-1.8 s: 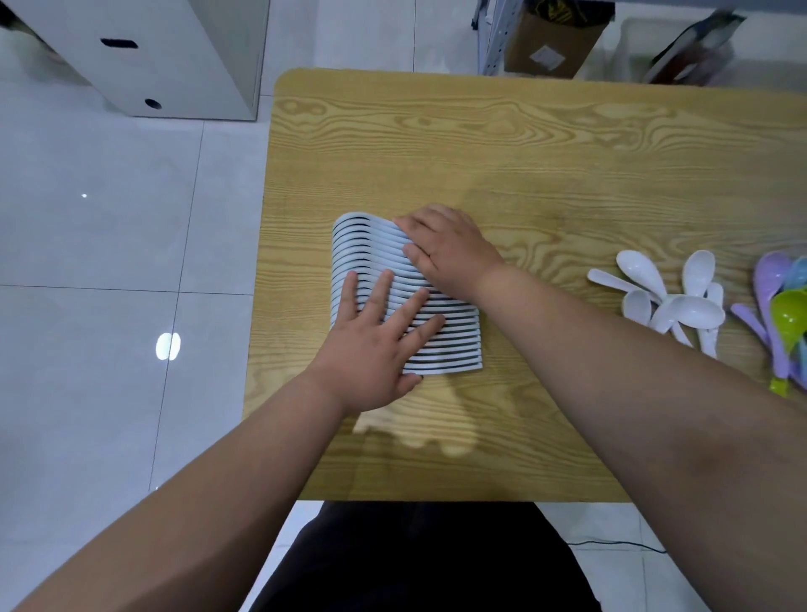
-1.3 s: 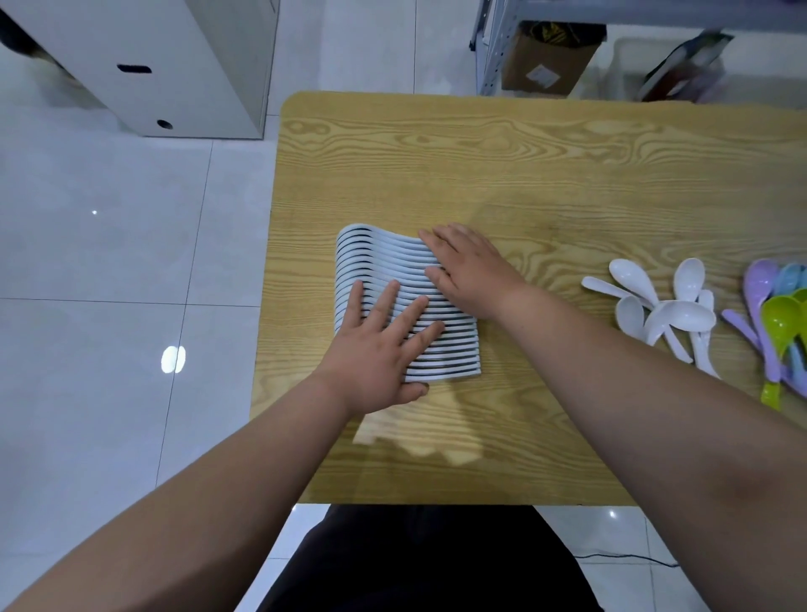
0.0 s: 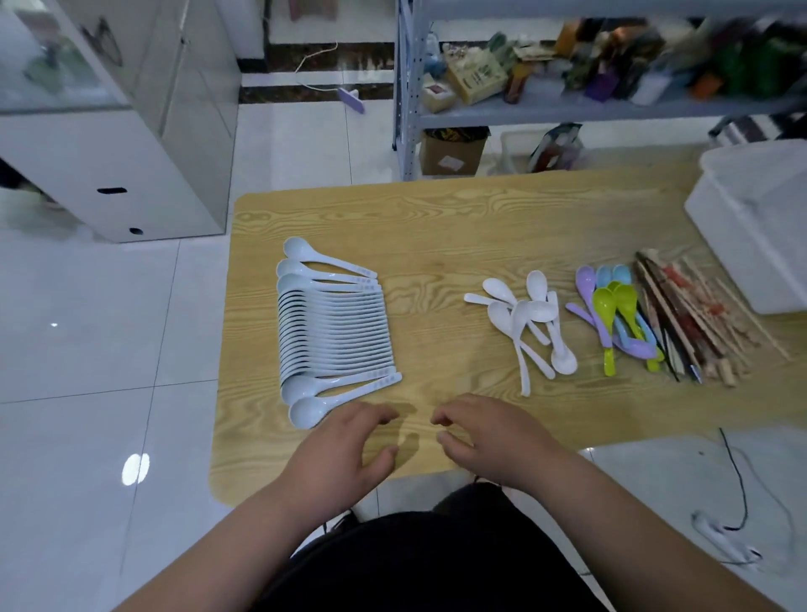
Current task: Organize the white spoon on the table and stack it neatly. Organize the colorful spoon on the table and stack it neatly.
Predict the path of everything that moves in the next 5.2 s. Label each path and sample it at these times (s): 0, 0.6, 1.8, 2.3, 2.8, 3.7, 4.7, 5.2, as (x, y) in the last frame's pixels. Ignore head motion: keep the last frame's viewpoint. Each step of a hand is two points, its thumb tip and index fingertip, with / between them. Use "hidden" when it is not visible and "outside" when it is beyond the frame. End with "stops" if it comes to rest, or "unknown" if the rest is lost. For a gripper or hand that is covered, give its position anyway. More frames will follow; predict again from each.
white spoon: (520, 347) (520, 347) (521, 313) (547, 333) (456, 367) (443, 341) (462, 294) (457, 268)
white spoon: (511, 307) (511, 307) (571, 290) (547, 324) (459, 367) (448, 341) (461, 297) (457, 272)
white spoon: (521, 341) (521, 341) (521, 341) (521, 341) (495, 332) (454, 339) (462, 299) (457, 274)
left hand: (394, 447)/(398, 410) (560, 405)/(554, 377) (522, 344)/(530, 337) (551, 331)/(557, 334) (463, 368)/(469, 362) (450, 348)/(457, 347) (439, 295)/(440, 283) (439, 283)/(445, 264)
right hand: (437, 431)/(430, 418) (590, 398)/(570, 395) (591, 270)/(593, 273) (551, 283)/(555, 280) (517, 349)/(504, 341) (455, 369)/(448, 343) (481, 294)/(484, 307) (477, 275)/(473, 268)

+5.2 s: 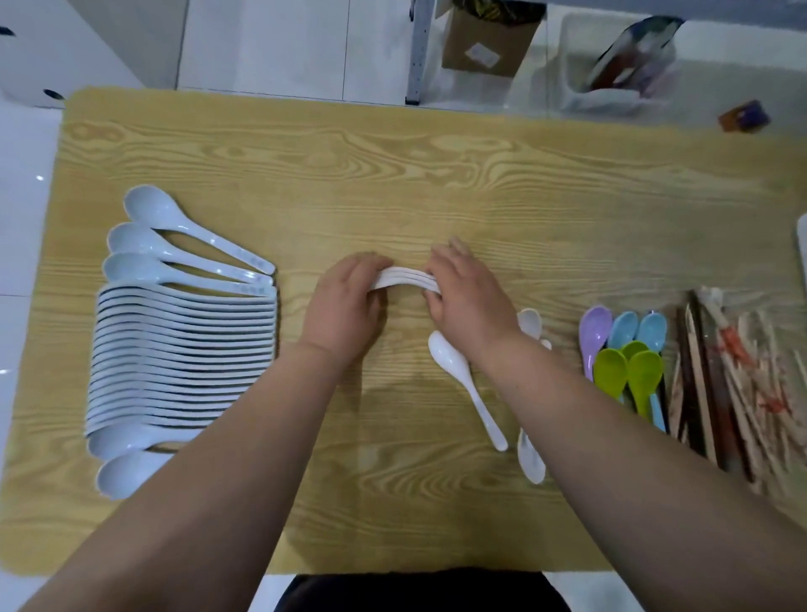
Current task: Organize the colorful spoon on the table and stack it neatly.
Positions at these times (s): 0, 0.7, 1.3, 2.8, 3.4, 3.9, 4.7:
white spoon: (403, 274) (402, 268) (415, 272) stops
white spoon: (403, 278) (402, 273) (414, 277) (420, 281) stops
white spoon: (403, 281) (402, 281) (414, 289) stops
white spoon: (469, 386) (469, 386) (469, 386) (394, 506) (484, 565) outside outside
white spoon: (530, 331) (530, 331) (530, 331) (408, 442) (465, 499) (592, 565) (593, 510)
white spoon: (530, 444) (530, 444) (530, 444) (530, 444) (563, 401) (556, 495) (572, 456)
left hand: (367, 299)/(384, 267) (371, 286)/(377, 251) (379, 330)/(388, 279) (400, 477)/(411, 451) (499, 528)/(496, 491) (662, 570)/(705, 586) (625, 525)/(648, 521)
right hand: (433, 289)/(431, 273) (425, 282)/(423, 244) (443, 339)/(448, 286) (454, 551)/(440, 513) (623, 537)/(636, 529) outside outside/(725, 609)

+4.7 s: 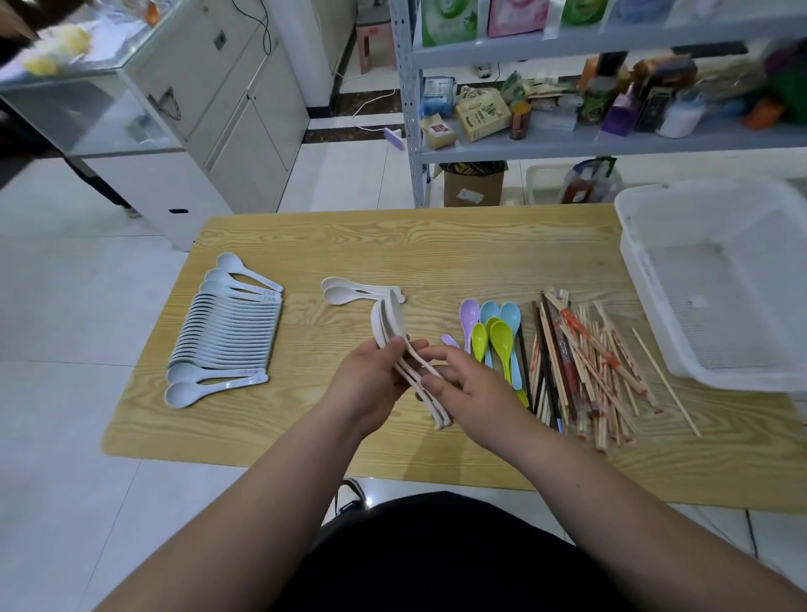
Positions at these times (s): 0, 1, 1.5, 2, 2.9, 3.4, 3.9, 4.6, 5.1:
white spoon: (359, 288) (359, 288) (359, 288) (359, 288) (354, 315) stops
white spoon: (361, 291) (361, 291) (361, 291) (361, 291) (355, 319) stops
white spoon: (361, 297) (361, 297) (361, 297) (361, 297) (355, 322) stops
white spoon: (401, 366) (357, 389) (361, 349) (364, 321) (359, 330) stops
white spoon: (406, 363) (361, 385) (358, 350) (361, 322) (357, 330) stops
white spoon: (414, 353) (368, 385) (365, 361) (368, 333) (361, 339) (359, 335) stops
left hand: (396, 342)/(413, 346) (349, 350)/(339, 330) (333, 355)/(336, 351) (341, 324)/(334, 315) (332, 335)/(336, 311) (334, 333)/(334, 308) (337, 332)/(339, 312) (341, 345)/(344, 321) (356, 419)/(366, 404)
right hand: (424, 374)/(415, 352) (379, 379)/(359, 402) (377, 353)/(378, 344) (377, 330)/(380, 325) (371, 333)/(379, 314) (371, 334)/(380, 312) (365, 337)/(379, 315) (373, 342)/(371, 326) (426, 427)/(416, 417)

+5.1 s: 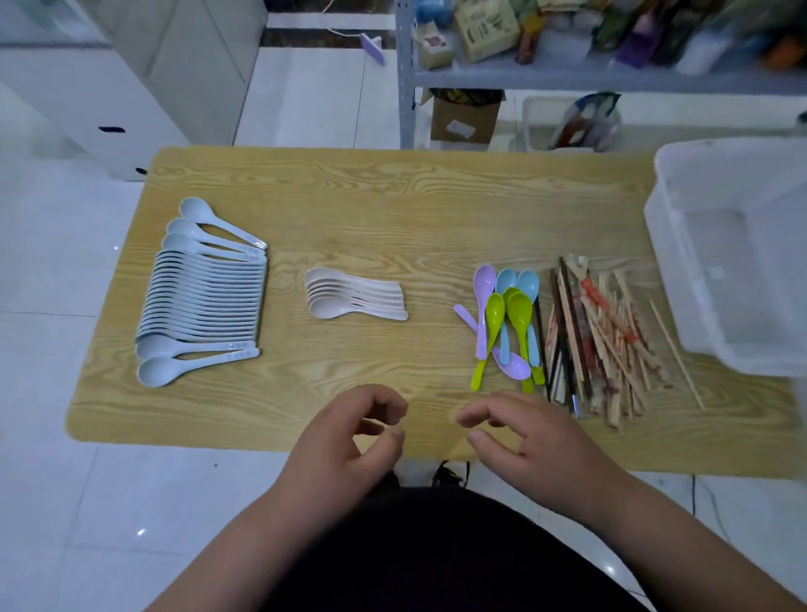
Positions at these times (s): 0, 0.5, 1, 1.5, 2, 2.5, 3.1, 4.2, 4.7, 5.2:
green spoon: (489, 338) (489, 338) (489, 338) (487, 338) (497, 340) (550, 340) (538, 379) (440, 356) (448, 367) (437, 379)
green spoon: (523, 338) (523, 338) (523, 338) (520, 337) (531, 333) (571, 335) (544, 378) (443, 354) (451, 365) (443, 377)
green spoon: (512, 295) (512, 295) (512, 295) (512, 295) (512, 295) (512, 295) (512, 295) (521, 324) (519, 323) (447, 369)
left hand: (397, 434)/(406, 413) (470, 398)/(484, 385) (534, 372)/(559, 356) (486, 306)/(483, 288) (489, 303)/(490, 296) (522, 297)/(516, 301) (534, 333)/(521, 312) (434, 313)/(426, 300) (441, 319)/(435, 308) (426, 324)/(431, 314)
right hand: (470, 434)/(458, 422) (519, 450)/(505, 434) (585, 328)/(576, 327) (523, 304)/(527, 289) (530, 298)/(535, 298) (554, 295)/(550, 292) (506, 325)/(520, 332) (524, 333)/(530, 333) (521, 329)/(524, 326) (451, 371)/(440, 356)

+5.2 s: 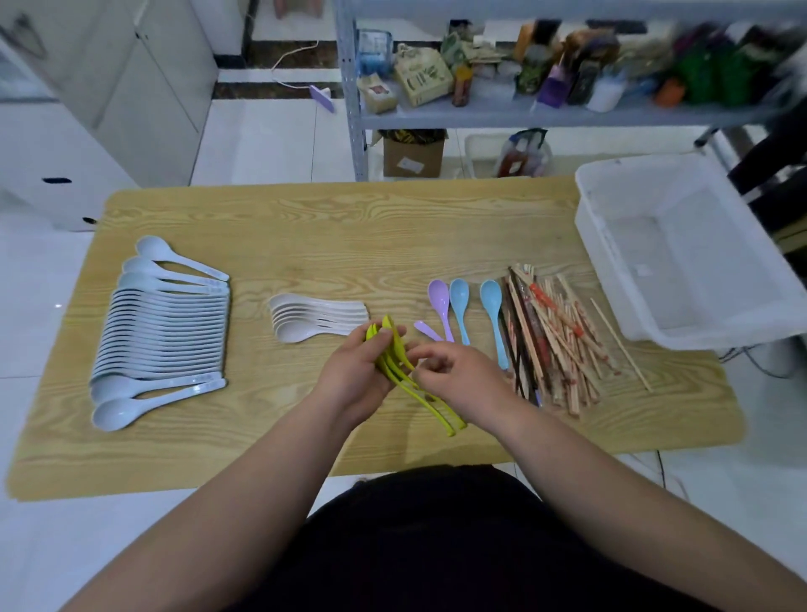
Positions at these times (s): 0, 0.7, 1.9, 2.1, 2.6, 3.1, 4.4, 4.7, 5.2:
green spoon: (406, 385) (391, 381) (428, 277) (428, 275) stops
green spoon: (411, 382) (394, 379) (428, 281) (428, 278) (429, 276) stops
green spoon: (415, 374) (395, 376) (427, 283) (426, 282) (428, 281) (437, 281) stops
purple spoon: (443, 313) (443, 313) (443, 313) (443, 313) (443, 313) (448, 314) (367, 373) (369, 366) (381, 374)
purple spoon: (430, 333) (430, 333) (430, 333) (430, 333) (430, 333) (430, 333) (465, 351) (429, 354) (377, 371)
left hand: (390, 333)/(395, 323) (376, 347)/(366, 328) (402, 290)/(400, 278) (399, 286)/(401, 267) (407, 282)/(403, 254) (439, 300)/(428, 288) (375, 348)/(385, 332) (375, 316)/(393, 319) (379, 328)/(396, 333)
right hand: (418, 373)/(406, 360) (409, 380)/(395, 402) (451, 286)/(443, 274) (448, 284)/(443, 271) (453, 278)/(449, 265) (459, 324)/(462, 313) (490, 344)/(488, 339) (452, 318)/(445, 314) (408, 312)/(413, 317)

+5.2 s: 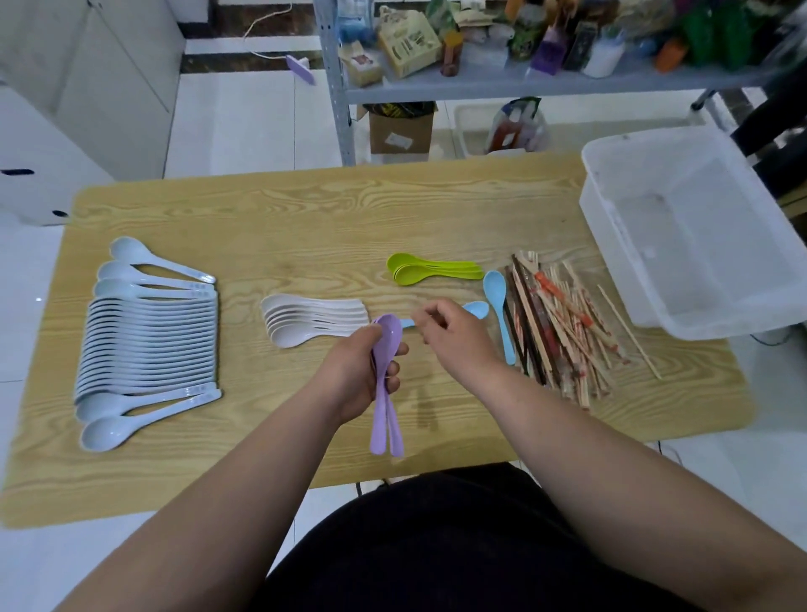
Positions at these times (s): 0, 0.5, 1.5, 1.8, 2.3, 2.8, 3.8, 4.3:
purple spoon: (387, 385) (367, 381) (401, 380) (406, 380) (428, 380) (429, 397) (479, 339) (508, 304)
purple spoon: (382, 379) (369, 377) (405, 378) (410, 379) (432, 378) (433, 392) (482, 336) (513, 301)
blue spoon: (451, 315) (434, 336) (412, 374) (418, 373) (441, 374) (439, 392) (494, 332) (521, 297)
blue spoon: (501, 314) (501, 314) (501, 314) (498, 303) (463, 327) (444, 389) (502, 328) (527, 294)
black chopstick with blue tip: hidden hidden hidden hidden (484, 308) (484, 308) (478, 313) (478, 352)
left hand: (381, 333)/(400, 337) (358, 331)/(370, 319) (411, 332)/(408, 322) (413, 336)/(407, 325) (428, 333)/(426, 323) (426, 342)/(421, 331) (444, 306)/(445, 302) (482, 366)/(475, 349)
right hand: (412, 316)/(417, 320) (452, 335)/(444, 333) (477, 334)/(471, 320) (502, 331)/(501, 320) (474, 353)/(463, 336) (435, 408)/(439, 387) (514, 372)/(506, 374) (525, 333)/(520, 331)

